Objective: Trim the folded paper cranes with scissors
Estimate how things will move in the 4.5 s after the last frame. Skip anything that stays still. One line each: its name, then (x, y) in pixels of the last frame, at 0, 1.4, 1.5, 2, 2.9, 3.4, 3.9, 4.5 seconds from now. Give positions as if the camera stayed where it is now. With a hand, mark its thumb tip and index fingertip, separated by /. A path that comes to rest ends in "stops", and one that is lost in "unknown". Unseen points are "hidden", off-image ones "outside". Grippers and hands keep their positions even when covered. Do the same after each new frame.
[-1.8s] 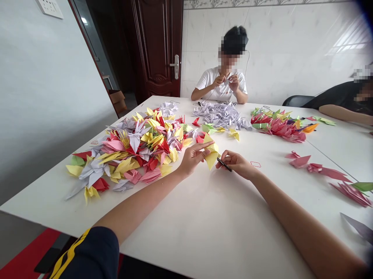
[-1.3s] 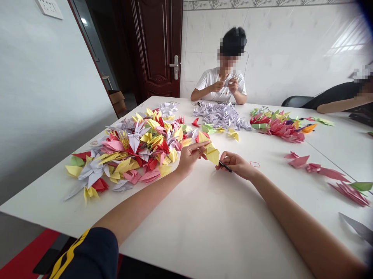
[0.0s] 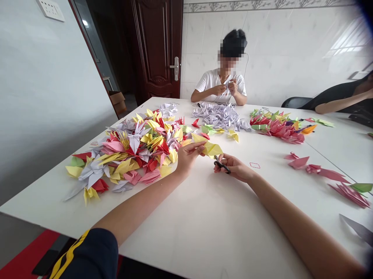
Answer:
yellow paper crane: (209, 148) (207, 147) (207, 147) (207, 147) (208, 147) (210, 152) (212, 155) (209, 154)
black-handled scissors: (220, 163) (219, 162) (219, 162) (219, 162) (221, 163) (239, 145) (232, 145) (236, 146)
left hand: (206, 146)/(206, 142) (205, 146)/(204, 141) (205, 146)/(205, 142) (205, 146)/(204, 142) (204, 145)/(203, 141) (206, 150)/(207, 144) (210, 155)/(214, 149) (207, 153)/(209, 147)
right hand: (221, 169)/(220, 163) (221, 169)/(221, 163) (221, 169)/(221, 163) (221, 169)/(220, 163) (222, 169)/(222, 163) (230, 154)/(231, 148) (216, 158)/(223, 150) (216, 155)/(226, 151)

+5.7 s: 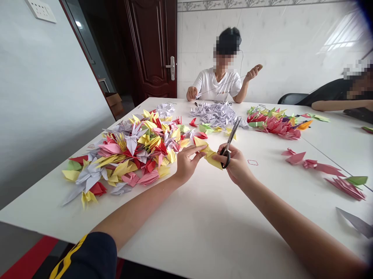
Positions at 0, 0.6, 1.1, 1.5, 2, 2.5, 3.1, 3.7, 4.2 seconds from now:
yellow paper crane: (209, 153) (209, 153) (208, 154) (209, 153) (200, 148) (193, 143) (198, 146) stops
black-handled scissors: (228, 144) (227, 145) (225, 145) (226, 145) (222, 148) (220, 163) stops
left hand: (207, 152)/(208, 146) (206, 151)/(206, 145) (205, 151)/(207, 147) (206, 152)/(206, 145) (198, 147)/(197, 142) (191, 143)/(189, 141) (196, 146)/(194, 142) stops
right hand: (212, 157)/(220, 152) (212, 159)/(219, 152) (211, 160)/(218, 153) (212, 159)/(218, 153) (215, 152)/(220, 151) (223, 172)/(225, 166) (217, 172)/(219, 166) stops

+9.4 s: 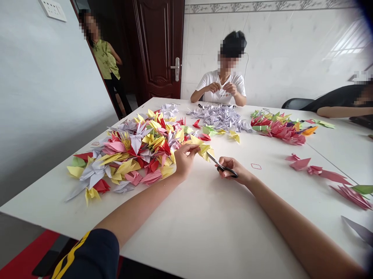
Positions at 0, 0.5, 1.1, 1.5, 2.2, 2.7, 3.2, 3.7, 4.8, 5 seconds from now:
yellow paper crane: (202, 147) (201, 147) (200, 147) (202, 148) (201, 148) (199, 148) (205, 154) (210, 158) (212, 160) (214, 155)
black-handled scissors: (219, 165) (218, 165) (217, 165) (217, 166) (217, 166) (217, 165) (230, 150) (222, 160) stops
left hand: (200, 147)/(200, 147) (197, 146)/(198, 144) (197, 146)/(200, 143) (198, 147)/(201, 144) (198, 146)/(201, 144) (195, 146)/(198, 143) (201, 153)/(205, 150) (206, 156)/(209, 156) (208, 157)/(211, 157) (210, 155)/(209, 156)
right hand: (222, 175)/(222, 168) (220, 174)/(220, 168) (220, 172)/(220, 168) (219, 173)/(220, 168) (219, 173)/(220, 168) (223, 174)/(219, 170) (217, 160)/(224, 150) (216, 163)/(220, 157) (218, 163)/(220, 158) (221, 163)/(222, 157)

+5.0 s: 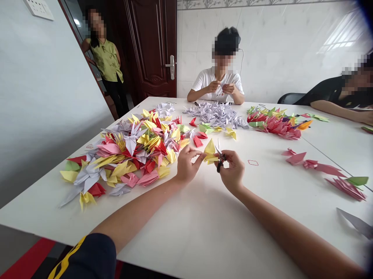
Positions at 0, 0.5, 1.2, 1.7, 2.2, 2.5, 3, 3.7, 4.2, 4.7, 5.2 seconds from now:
black-handled scissors: (220, 157) (224, 156) (227, 154) (227, 155) (226, 157) (221, 163) (214, 170) (226, 153) stops
left hand: (207, 154)/(205, 155) (208, 156)/(206, 156) (207, 159)/(207, 161) (206, 159)/(207, 160) (206, 158)/(207, 159) (208, 158)/(208, 159) (207, 155)/(198, 150) (207, 155)/(204, 151) (210, 158)/(207, 156) (209, 156)/(205, 152) (209, 157)/(201, 156)
right hand: (217, 161)/(219, 155) (213, 160)/(219, 156) (214, 155)/(224, 154) (210, 159)/(221, 155) (211, 157)/(220, 156) (215, 158)/(217, 158) (216, 163)/(210, 164) (210, 159)/(219, 158) (209, 160)/(218, 157) (209, 158)/(220, 157) (208, 159)/(216, 156)

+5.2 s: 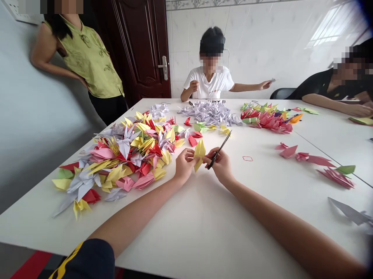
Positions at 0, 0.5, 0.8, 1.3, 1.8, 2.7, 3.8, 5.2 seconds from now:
left hand: (203, 156)/(195, 156) (202, 157)/(197, 158) (202, 156)/(201, 156) (203, 164)/(201, 147) (202, 161)/(198, 158) (203, 159)/(199, 158) (203, 158)/(198, 158) (201, 154)/(199, 159)

